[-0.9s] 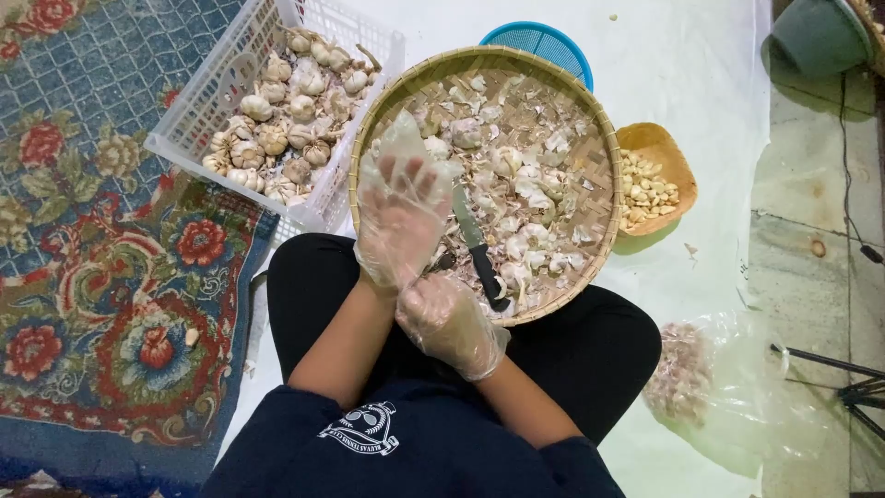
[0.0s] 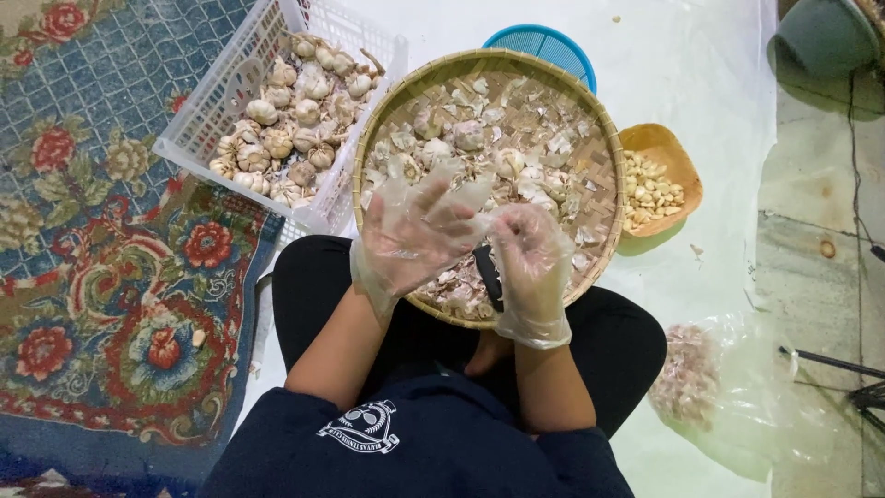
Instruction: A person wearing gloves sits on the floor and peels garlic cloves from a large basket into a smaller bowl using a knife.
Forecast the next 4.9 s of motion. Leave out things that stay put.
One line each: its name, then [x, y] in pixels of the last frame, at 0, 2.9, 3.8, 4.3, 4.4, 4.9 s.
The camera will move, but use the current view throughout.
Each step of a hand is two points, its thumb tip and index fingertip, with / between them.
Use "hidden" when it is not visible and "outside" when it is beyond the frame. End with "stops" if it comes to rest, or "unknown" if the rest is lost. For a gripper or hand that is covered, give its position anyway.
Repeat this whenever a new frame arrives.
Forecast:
left hand: [368, 196]/[442, 178] [498, 223]/[505, 161] [498, 243]/[521, 215] [463, 237]/[477, 189] [519, 241]/[519, 239] [483, 260]/[477, 169]
right hand: [494, 221]/[491, 232] [362, 328]/[376, 271] [375, 304]/[380, 298] [559, 248]/[546, 239] [543, 246]/[539, 226] [512, 244]/[505, 247]

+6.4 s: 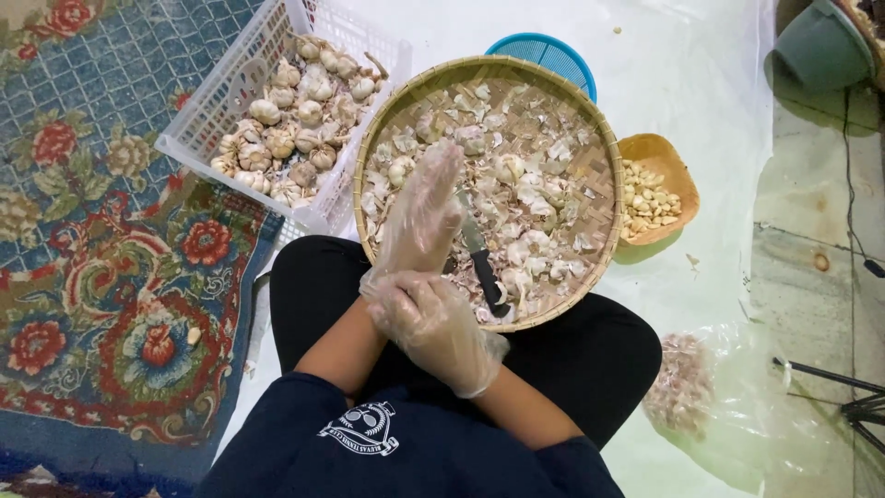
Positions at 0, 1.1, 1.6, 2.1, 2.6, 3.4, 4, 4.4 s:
black-handled knife: [477, 250] [476, 242] [473, 231] [538, 217] [548, 204] [550, 190] stops
small dark scrap: hidden [447, 261] [447, 261] [447, 261] [447, 261] [445, 217] [277, 305] [196, 347]
left hand: [475, 211]/[465, 143] [273, 203]/[271, 201] [268, 201]/[262, 207] [350, 208]/[350, 185] [445, 271]/[461, 253] [446, 216]/[443, 220] [221, 240]/[221, 240] [182, 348]/[182, 350]
right hand: [373, 305]/[383, 282] [466, 284]/[459, 293] [477, 265]/[483, 246] [525, 250]/[523, 220] [521, 215]/[535, 228] [530, 203]/[545, 197] [519, 215]/[539, 201] [525, 206]/[540, 202]

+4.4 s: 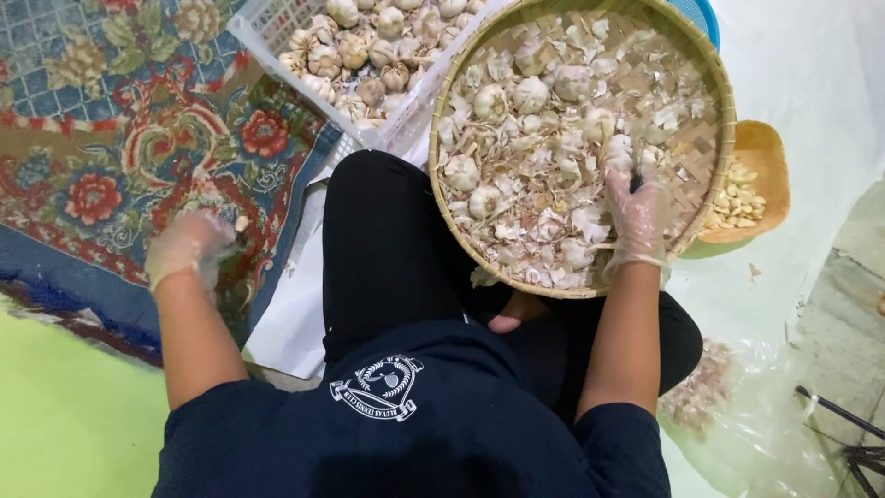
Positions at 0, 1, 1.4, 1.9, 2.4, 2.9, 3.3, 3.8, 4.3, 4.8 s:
black-handled knife: [637, 166] [646, 171] [713, 174] [675, 207] [638, 213] [619, 223] [631, 223] [646, 228] [601, 209] [589, 209]
round woven bamboo tray: [582, 141] [585, 145] [580, 144] [593, 153] [593, 153] [591, 138] [580, 147] [584, 155] [607, 147] [607, 147]
small dark scrap: [238, 238] [226, 215] hidden hidden hidden hidden hidden hidden hidden hidden
whole garlic bulb: hidden hidden hidden [626, 208] [575, 181] [454, 99] [469, 139] [473, 148] [561, 171] [570, 168]
left hand: [226, 236]/[224, 237] [233, 231]/[204, 218] [249, 213]/[249, 214] [543, 202]/[548, 151] [582, 185]/[595, 160] [461, 92]/[458, 79] [480, 155]/[467, 142] [498, 157]/[476, 130] [554, 154]/[575, 161] [572, 171]/[596, 136]
right hand: [611, 173]/[627, 173] [617, 180]/[639, 165] [670, 179]/[682, 185] [630, 208]/[640, 211] [647, 225]/[614, 196] [599, 237]/[587, 244] [619, 236]/[613, 232] [643, 245]/[624, 249] [612, 237]/[599, 199] [588, 247]/[604, 193]

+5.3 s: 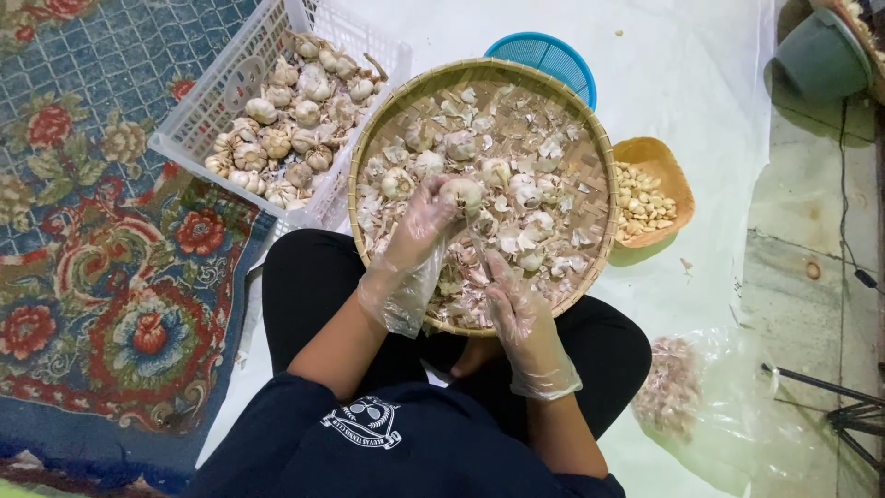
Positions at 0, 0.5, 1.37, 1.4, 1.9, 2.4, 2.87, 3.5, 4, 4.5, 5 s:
black-handled knife: [481, 257] [485, 254] [516, 237] [522, 226] [500, 246] [503, 258] [489, 260] [483, 249] [475, 236] [504, 236] [494, 242]
whole garlic bulb: [462, 195] [461, 198] [485, 236] [484, 236] [475, 240] [474, 219] [459, 223] [472, 229] [460, 223] [469, 224] [477, 235]
left hand: [464, 207]/[460, 181] [471, 205]/[467, 176] [494, 239]/[494, 215] [492, 238]/[492, 215] [494, 245]/[496, 221] [474, 228]/[479, 208] [452, 193]/[466, 200] [480, 236]/[486, 214] [470, 232]/[467, 204] [479, 238]/[476, 202] [496, 241]/[491, 255]
right hand: [488, 287]/[487, 240] [491, 292]/[491, 256] [514, 251]/[503, 227] [520, 249]/[511, 222] [507, 257]/[489, 236] [503, 271]/[516, 228] [498, 288]/[504, 234] [488, 271]/[491, 221] [471, 255]/[487, 213] [489, 251]/[470, 265] [474, 252]/[478, 238]

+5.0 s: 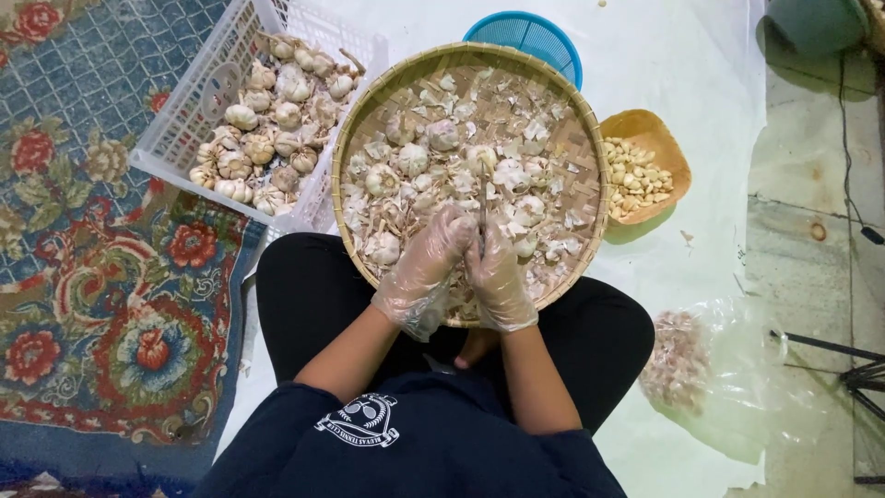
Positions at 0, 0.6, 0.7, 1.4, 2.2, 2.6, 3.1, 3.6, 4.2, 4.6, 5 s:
black-handled knife: [483, 227] [499, 220] [503, 238] [502, 227] [494, 228] [483, 225] [517, 225] [529, 217] [491, 221] stops
whole garlic bulb: [465, 221] [463, 235] [466, 239] [447, 284] stops
garlic clove: hidden hidden hidden hidden [423, 196] [430, 208] hidden hidden [472, 225] stops
left hand: [482, 227]/[479, 241] [477, 218]/[485, 233] [475, 228]/[488, 240] [488, 245]/[488, 241] [440, 201]/[443, 192] [438, 212]/[446, 200] [457, 235]/[456, 229] [451, 252]/[450, 253] [483, 230]/[481, 197] [468, 240]/[479, 222] [463, 241]/[483, 235]
right hand: [463, 239]/[466, 224] [464, 228]/[472, 238] [492, 218]/[495, 244] [472, 256]/[483, 257] [465, 240]/[475, 238] [466, 237]/[463, 235] [491, 225]/[504, 221] [533, 222]/[539, 217] [485, 251]/[486, 223] [484, 249]/[487, 217] [480, 247]/[479, 216]

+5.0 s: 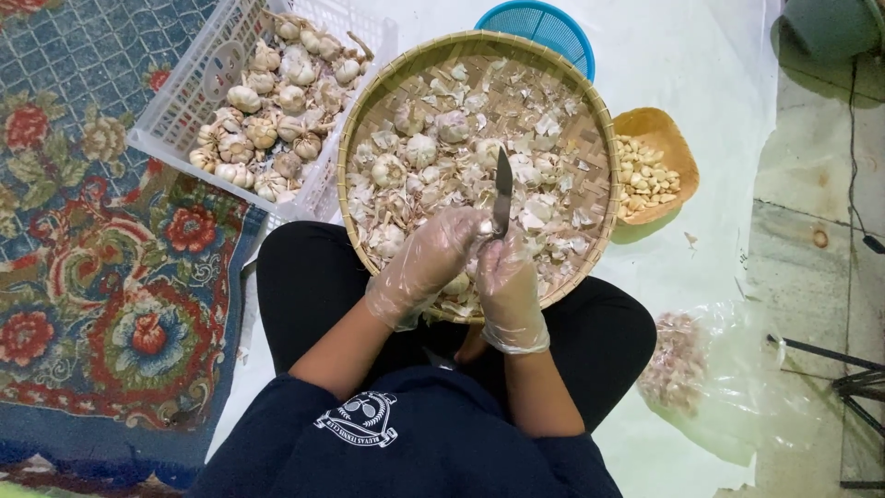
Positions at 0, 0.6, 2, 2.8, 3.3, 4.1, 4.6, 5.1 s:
black-handled knife: [501, 219] [514, 215] [493, 220] [499, 215] [490, 224] [498, 224] [504, 225] [523, 221]
left hand: [474, 236]/[494, 231] [493, 241]/[507, 238] [475, 222]/[478, 215] [483, 234]/[492, 235] [484, 228]/[488, 222] [471, 238]/[482, 232] [489, 235]/[486, 230] [476, 234]/[479, 224]
right hand: [491, 243]/[490, 212] [497, 236]/[494, 218] [495, 236]/[487, 217] [483, 244]/[492, 212] [487, 249]/[488, 221] [497, 245]/[490, 224] [488, 251]/[497, 219] [510, 249]/[496, 232]

